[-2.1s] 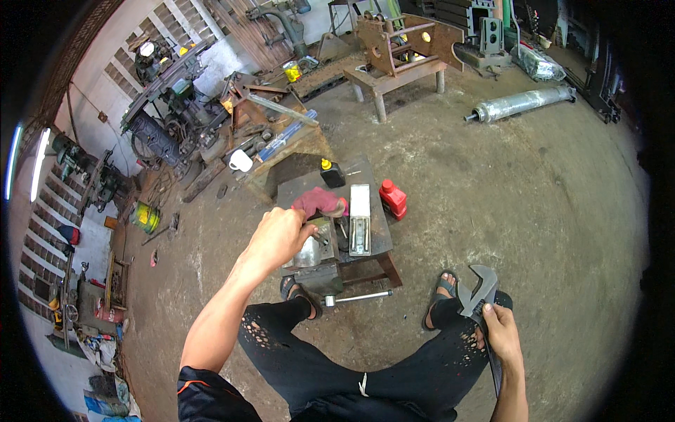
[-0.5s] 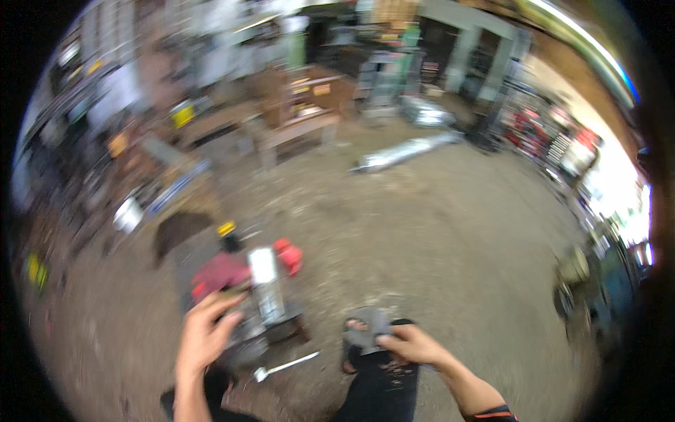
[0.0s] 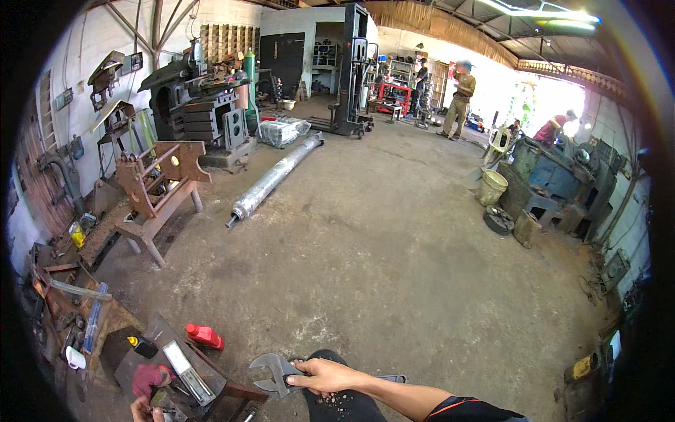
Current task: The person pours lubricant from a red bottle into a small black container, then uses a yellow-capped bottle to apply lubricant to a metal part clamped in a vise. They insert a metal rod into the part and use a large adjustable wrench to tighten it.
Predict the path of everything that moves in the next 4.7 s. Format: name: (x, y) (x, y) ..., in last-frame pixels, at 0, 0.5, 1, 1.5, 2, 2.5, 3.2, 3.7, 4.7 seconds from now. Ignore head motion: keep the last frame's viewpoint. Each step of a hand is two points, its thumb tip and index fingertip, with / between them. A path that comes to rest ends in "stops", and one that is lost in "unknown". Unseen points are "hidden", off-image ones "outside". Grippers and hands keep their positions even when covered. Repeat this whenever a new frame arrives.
large adjustable wrench: (314, 377) (315, 375) (316, 375) (321, 369) (320, 369) (318, 374) outside outside outside
threaded metal rod (tap): hidden hidden hidden (168, 404) (170, 405) (176, 406) (175, 401) (177, 399) (181, 398)
left hand: (152, 407)/(151, 402) (153, 409)/(152, 403) (156, 407)/(150, 402) (169, 401)/(166, 402) (167, 404)/(164, 397) outside unknown
right hand: (286, 377)/(294, 383) (289, 375)/(294, 381) (292, 378)/(301, 377) (306, 369)/(314, 376) (305, 367)/(314, 375) (303, 373)/(308, 379) (170, 401)/(175, 377) (178, 395)/(179, 377) (183, 388)/(180, 381)

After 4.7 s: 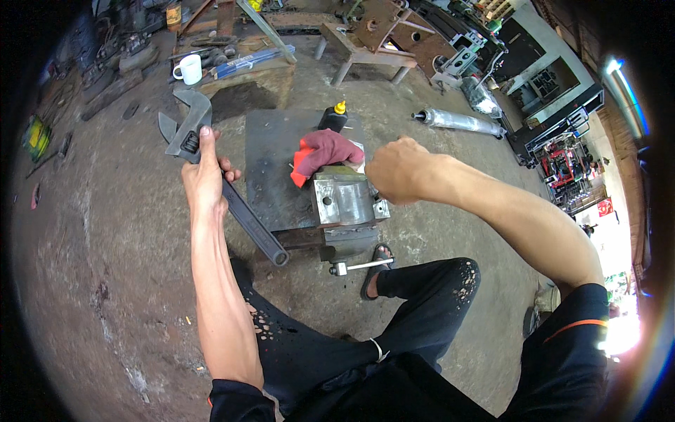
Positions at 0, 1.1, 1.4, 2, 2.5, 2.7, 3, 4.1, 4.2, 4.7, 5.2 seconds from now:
large adjustable wrench: (217, 180) (220, 177) (220, 178) (218, 179) (218, 179) (218, 179) (217, 180) (253, 290) (297, 302) (479, 226) (454, 185)
left hand: (206, 128)/(221, 136) (211, 126)/(224, 135) (211, 126)/(223, 136) (209, 126)/(222, 136) (209, 127)/(222, 136) (207, 127)/(220, 136) (207, 128)/(220, 137) (214, 259)/(249, 235) (299, 298)/(297, 253) (361, 203)/(363, 174) (373, 209)/(393, 186)
right hand: (396, 191)/(392, 183) (395, 188)/(397, 183) (394, 200)/(396, 183) (393, 200)/(386, 184) (391, 196)/(400, 185) (388, 193)/(391, 185) (391, 193)/(395, 188) (321, 345)/(318, 272) (321, 347)/(317, 284) (467, 232)/(461, 218) (441, 186)/(450, 201)

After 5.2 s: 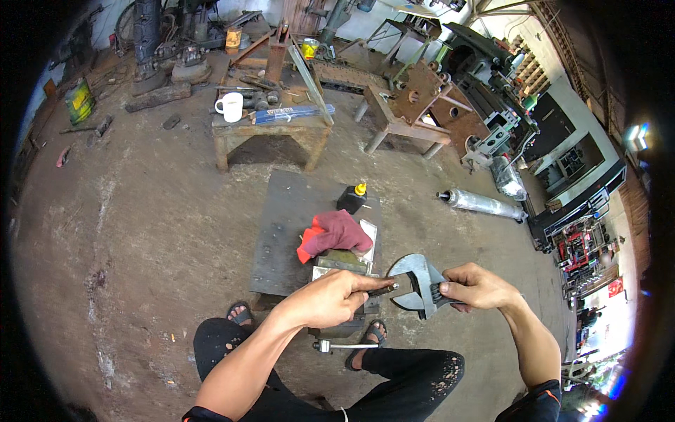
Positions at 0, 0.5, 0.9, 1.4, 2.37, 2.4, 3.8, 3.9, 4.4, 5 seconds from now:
large adjustable wrench: (451, 289) (468, 322) (447, 388) (407, 366) (426, 388) (425, 388) (418, 308) (418, 304) (415, 296) (443, 294)
maroon and red rag bundle: (334, 234) (334, 234) (326, 224) (412, 368) (298, 257) (287, 250) (335, 308) (335, 308) (337, 314) (350, 316)
threaded metal rod (tap): (384, 289) (380, 292) (380, 292) (380, 292) (380, 292) (380, 292) (372, 274) (370, 272) (376, 276) (384, 280)
left hand: (365, 301)/(390, 281) (346, 244)/(347, 211) (307, 222)/(304, 201) (400, 399)/(407, 343) (285, 207)/(305, 194) (280, 206)/(295, 198) (350, 277)/(362, 266) (349, 276)/(359, 266) (359, 281)/(361, 273) (378, 290)/(376, 278)
right hand: (437, 289)/(445, 302) (467, 313)/(457, 326) (453, 374)/(428, 375) (401, 377)/(392, 359) (436, 359)/(416, 358) (435, 357)/(414, 359) (399, 293)/(397, 301) (398, 291)/(396, 299) (400, 290)/(400, 293) (417, 293)/(427, 303)

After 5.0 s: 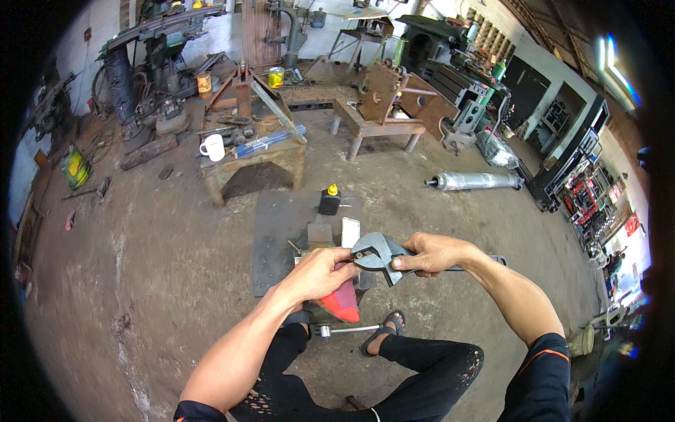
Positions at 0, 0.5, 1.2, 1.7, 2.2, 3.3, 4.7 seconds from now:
large adjustable wrench: (420, 262) (413, 258) (412, 273) (368, 327) (267, 309) (360, 202) (350, 189)
maroon and red rag bundle: (341, 300) (344, 300) (270, 256) (283, 257) stops
left hand: (357, 269)/(356, 261) (361, 270)/(359, 263) (267, 229)/(260, 221) (262, 237)/(257, 232) (185, 378)/(192, 373) (284, 125)/(271, 117) (362, 205)/(352, 187)
right hand: (391, 264)/(409, 274) (392, 258)/(406, 272) (392, 270)/(401, 282) (358, 301)/(355, 308) (292, 284)/(283, 284) (353, 182)/(358, 172) (310, 138)/(342, 111)

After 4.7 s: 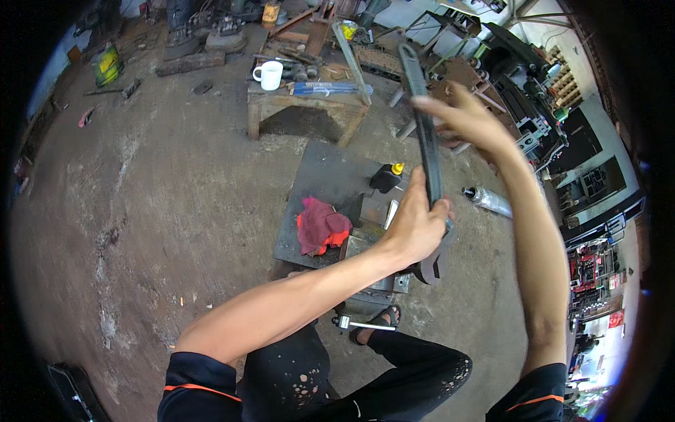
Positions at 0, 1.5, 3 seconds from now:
large adjustable wrench: (432, 179) (417, 200) (445, 172)
left hand: (443, 203)/(436, 179) (211, 133)/(193, 115) (390, 269)/(387, 259)
right hand: (412, 106)/(445, 92) (388, 139)/(400, 117) (467, 59)/(449, 81)

